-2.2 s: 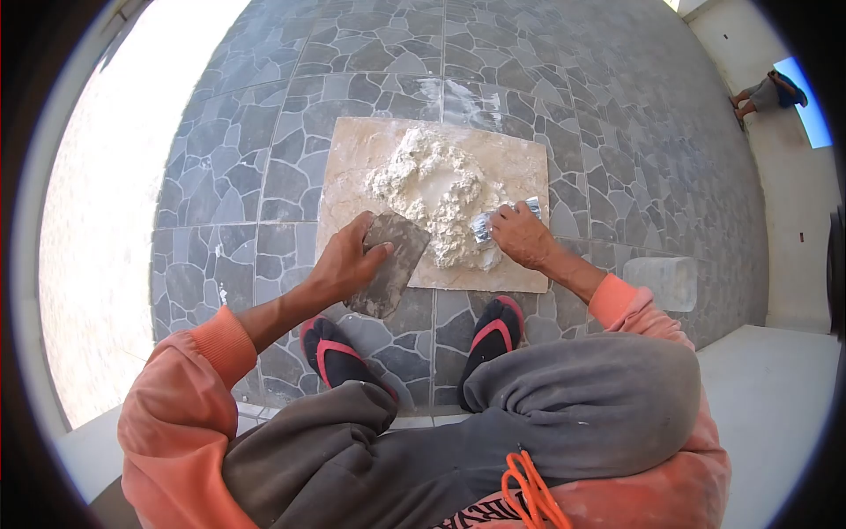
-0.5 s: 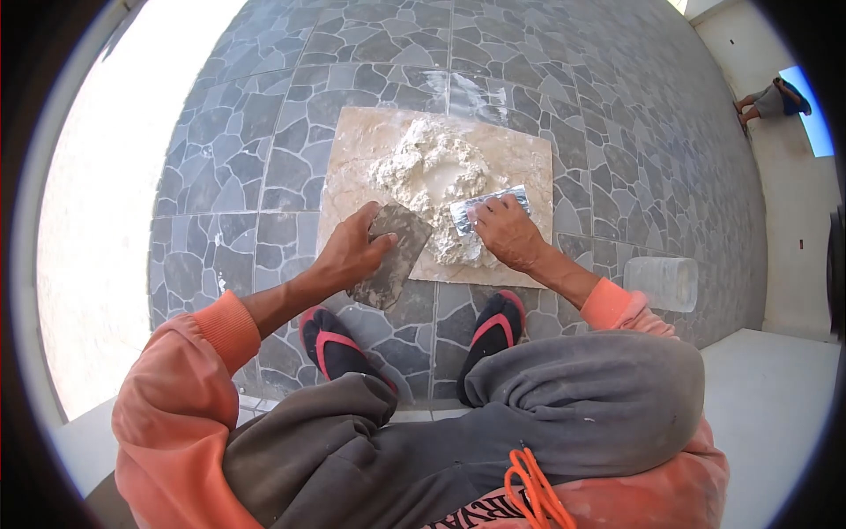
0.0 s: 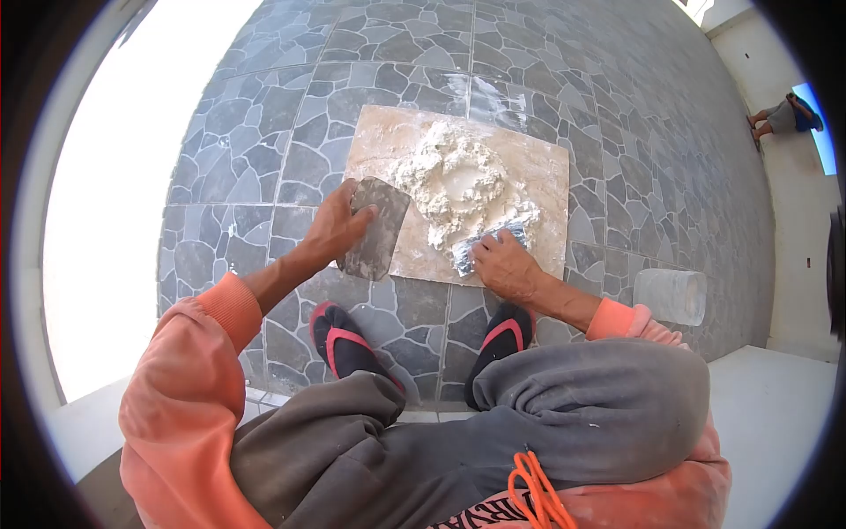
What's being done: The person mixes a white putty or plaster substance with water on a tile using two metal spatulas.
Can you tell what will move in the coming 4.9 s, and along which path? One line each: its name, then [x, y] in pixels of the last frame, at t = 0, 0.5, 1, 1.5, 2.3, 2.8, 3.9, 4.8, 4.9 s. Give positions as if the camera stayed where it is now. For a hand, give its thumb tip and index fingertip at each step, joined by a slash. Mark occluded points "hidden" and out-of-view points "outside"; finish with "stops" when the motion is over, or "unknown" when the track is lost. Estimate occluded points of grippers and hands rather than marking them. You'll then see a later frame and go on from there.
dull gray metal spatula: [374, 229] [347, 210] [333, 201] [335, 203] [339, 202] [355, 201] [354, 205] stops
shiny bluish metal spatula: [486, 249] [408, 196] hidden hidden hidden [477, 154] hidden [416, 221] [423, 213]
mound of white putty: [456, 189] [448, 189] [466, 178] [476, 177] [454, 188] [451, 185] [452, 174] [457, 180] [449, 173]
left hand: [371, 207]/[362, 192] [342, 191]/[328, 178] [329, 182]/[323, 178] [331, 182]/[325, 179] [335, 184]/[328, 181] [353, 180]/[346, 175] [350, 185]/[340, 179] [356, 188]/[346, 181] [356, 188]/[347, 179]
right hand: [481, 266]/[482, 259] [426, 205]/[430, 201] [414, 188]/[413, 188] [412, 164]/[411, 161] [480, 151]/[479, 153] [502, 159]/[497, 158] [413, 213]/[414, 207] [428, 247]/[428, 236] [436, 221]/[441, 207]

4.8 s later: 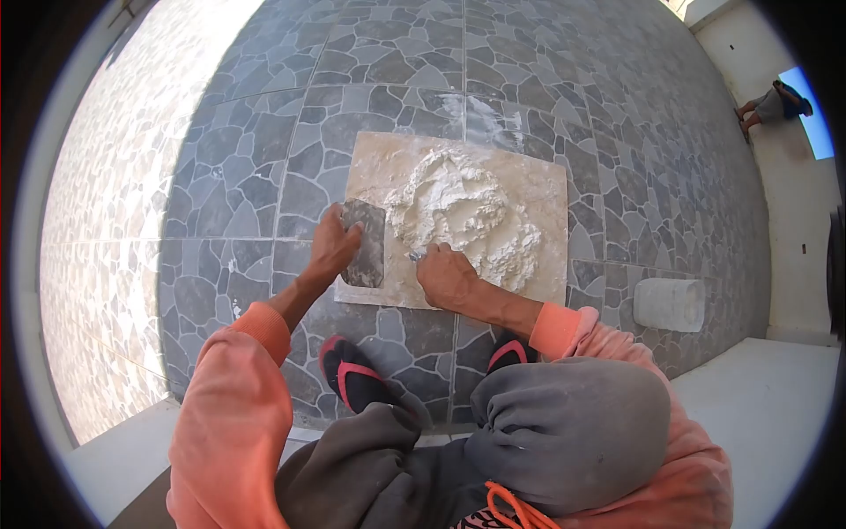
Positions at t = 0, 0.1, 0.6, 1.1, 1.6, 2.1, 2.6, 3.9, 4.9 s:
dull gray metal spatula: [362, 243] [364, 244] [366, 244] [369, 243] [370, 244] [372, 244] [373, 242] [420, 216] [501, 193]
shiny bluish metal spatula: [420, 254] [428, 245] [467, 199] [431, 186] [449, 186] [466, 186] [482, 187] [562, 240] [521, 213]
mound of white putty: [463, 216] [457, 212] [452, 234] [454, 235] [450, 231] [457, 227] [456, 226] [497, 227] [481, 227]
left hand: [358, 224]/[348, 216] [360, 224]/[349, 214] [361, 227]/[350, 216] [365, 225]/[356, 212] [364, 226]/[351, 211] [370, 224]/[358, 212] [369, 226]/[359, 214] [421, 193]/[408, 179] [496, 189]/[496, 172]
right hand: [434, 279]/[434, 268] [442, 255]/[446, 240] [454, 191]/[462, 190] [451, 195]/[452, 191] [495, 200]/[494, 200] [478, 175]/[478, 177] [506, 186]/[502, 187] [572, 235]/[572, 229] [537, 211]/[531, 206]

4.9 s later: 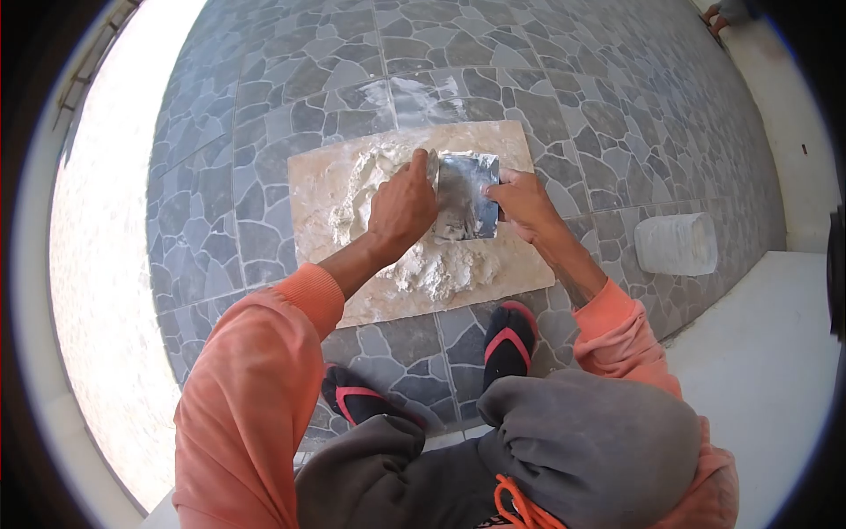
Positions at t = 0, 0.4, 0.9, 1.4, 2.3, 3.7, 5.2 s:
dull gray metal spatula: [431, 185] [390, 191] [452, 236] [445, 211] [448, 246] [426, 206] [307, 232]
shiny bluish metal spatula: [467, 196] [547, 262] [490, 268] [470, 226] [453, 263] [478, 220] [448, 177]
mound of white putty: [416, 231] [437, 236] [423, 221] [401, 225] [396, 214] stops
left hand: [423, 183]/[420, 162] [391, 174]/[377, 150] [445, 248]/[437, 220] [436, 213]/[430, 195] [433, 256]/[434, 236] [426, 196]/[414, 176] [294, 210]/[287, 206]
right hand: [483, 190]/[477, 184] [561, 260]/[559, 254] [496, 268]/[493, 261] [486, 229]/[483, 217] [453, 261]/[451, 246] [492, 215]/[488, 201] [460, 178]/[456, 170]

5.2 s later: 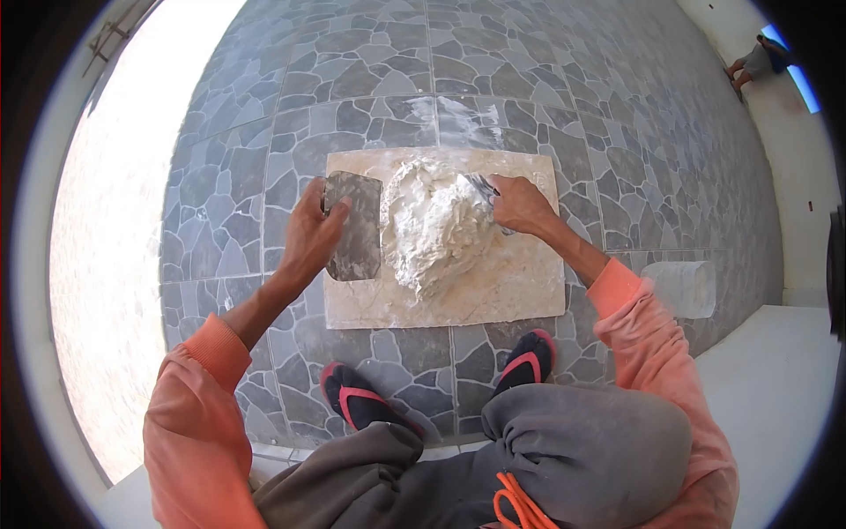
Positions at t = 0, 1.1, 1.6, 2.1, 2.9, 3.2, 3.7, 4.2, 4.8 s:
dull gray metal spatula: [353, 225] [355, 234] [346, 242] [346, 230] [328, 217] [315, 231] [325, 233] [320, 227] [261, 263]
shiny bluish metal spatula: [486, 198] [484, 216] [467, 142] [436, 159] [464, 149] [416, 155] [409, 186] [437, 232] [350, 210]
mound of white putty: [436, 222] [436, 231] [436, 222] [433, 225] [430, 227] [428, 229] [425, 230] [409, 241] [414, 238]
left hand: [346, 201]/[336, 196] [347, 210]/[340, 206] [336, 219]/[332, 216] [337, 206]/[332, 206] [315, 193]/[311, 190] [302, 206]/[302, 204] [312, 208]/[311, 209] [305, 205]/[304, 204] [242, 246]/[237, 239]
right hand: [498, 201]/[494, 193] [512, 219]/[504, 208] [468, 133]/[463, 125] [450, 155]/[435, 151] [479, 134]/[469, 126] [419, 138]/[407, 137] [430, 173]/[415, 176] [472, 227]/[459, 223] [344, 199]/[335, 210]

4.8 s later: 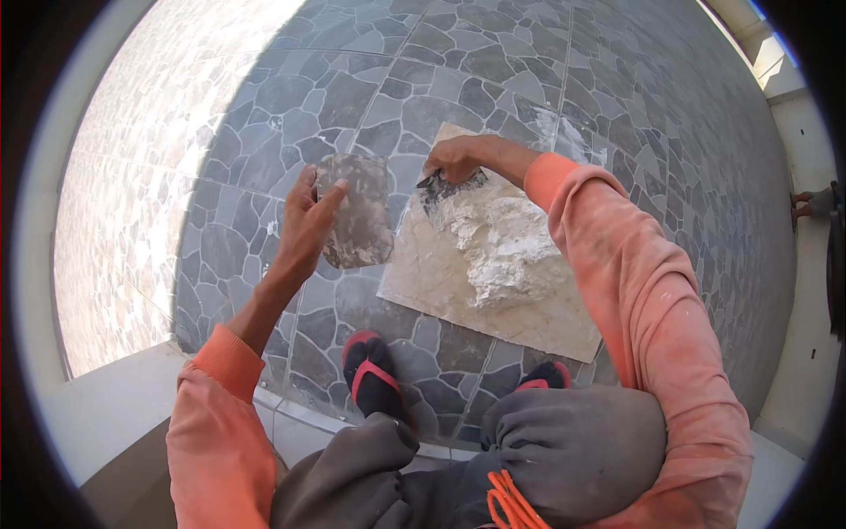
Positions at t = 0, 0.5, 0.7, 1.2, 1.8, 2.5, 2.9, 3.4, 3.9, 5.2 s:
dull gray metal spatula: [354, 209] [408, 207] [444, 203] [436, 200] [428, 208] [561, 253] [588, 257] [596, 240] [564, 305] [565, 260]
shiny bluish metal spatula: [449, 189] [506, 231] [538, 252] [581, 176] [524, 201] [582, 268] [599, 276] [665, 275] [572, 288] [614, 287]
mound of white putty: [502, 243] [516, 257] [518, 253] [536, 248] [530, 249] [558, 294] [574, 309] [592, 290] stops
left hand: [345, 182]/[331, 170] [405, 177]/[398, 164] [447, 174]/[440, 160] [436, 170]/[428, 166] [426, 177]/[419, 174] [568, 241]/[553, 203] [594, 247]/[589, 223] [579, 244]/[585, 228] [528, 297]/[547, 304] [538, 262]/[560, 266]
right hand: [450, 175]/[433, 182] [535, 239]/[524, 241] [558, 275]/[552, 267] [596, 166]/[589, 155] [543, 197]/[530, 195] [602, 266]/[600, 270] [608, 275]/[608, 277] [675, 296]/[680, 276] [602, 315]/[594, 298] [637, 308]/[635, 286]

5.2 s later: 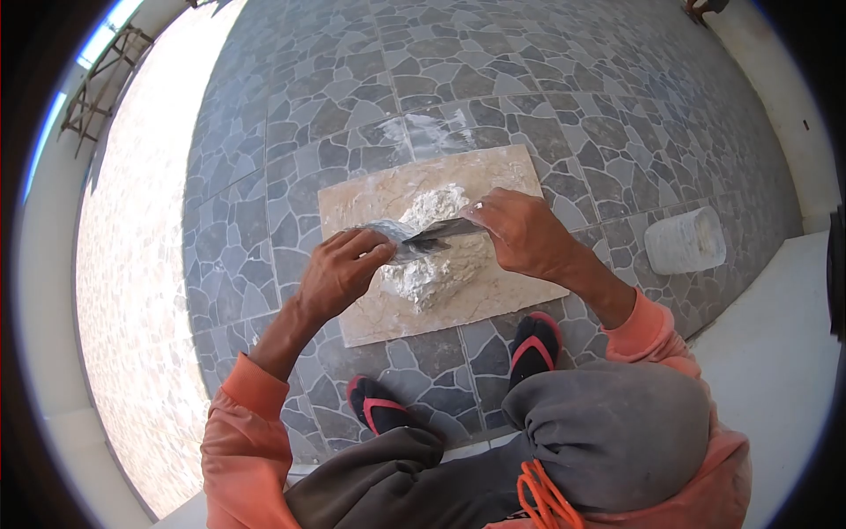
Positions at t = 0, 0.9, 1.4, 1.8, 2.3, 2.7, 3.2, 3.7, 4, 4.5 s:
dull gray metal spatula: [397, 241] [408, 197] [364, 236] [373, 236] [435, 231] [386, 231] [405, 247] [452, 245] [428, 217] [365, 234]
shiny bluish metal spatula: [449, 230] [518, 204] [514, 238] [506, 245] [457, 227] [535, 247] [482, 279] [466, 250] [478, 257] [434, 302]
mound of white putty: [434, 249] [434, 249] [442, 244] [442, 243] [417, 253] [429, 246] [439, 251] [409, 239] [411, 252] [417, 248]
left hand: [378, 257]/[390, 249] [406, 209]/[397, 191] [346, 212]/[344, 206] [358, 210]/[351, 203] [429, 224]/[419, 212] [379, 214]/[368, 198] [401, 229]/[390, 214] [445, 242]/[442, 224] [422, 228]/[420, 208] [365, 221]/[354, 209]
right hand: [493, 230]/[469, 214] [535, 199]/[534, 188] [523, 234]/[521, 224] [514, 245]/[512, 236] [463, 229]/[460, 213] [549, 249]/[545, 241] [484, 280]/[488, 272] [464, 252]/[463, 241] [489, 259]/[488, 245] [445, 303]/[444, 289]

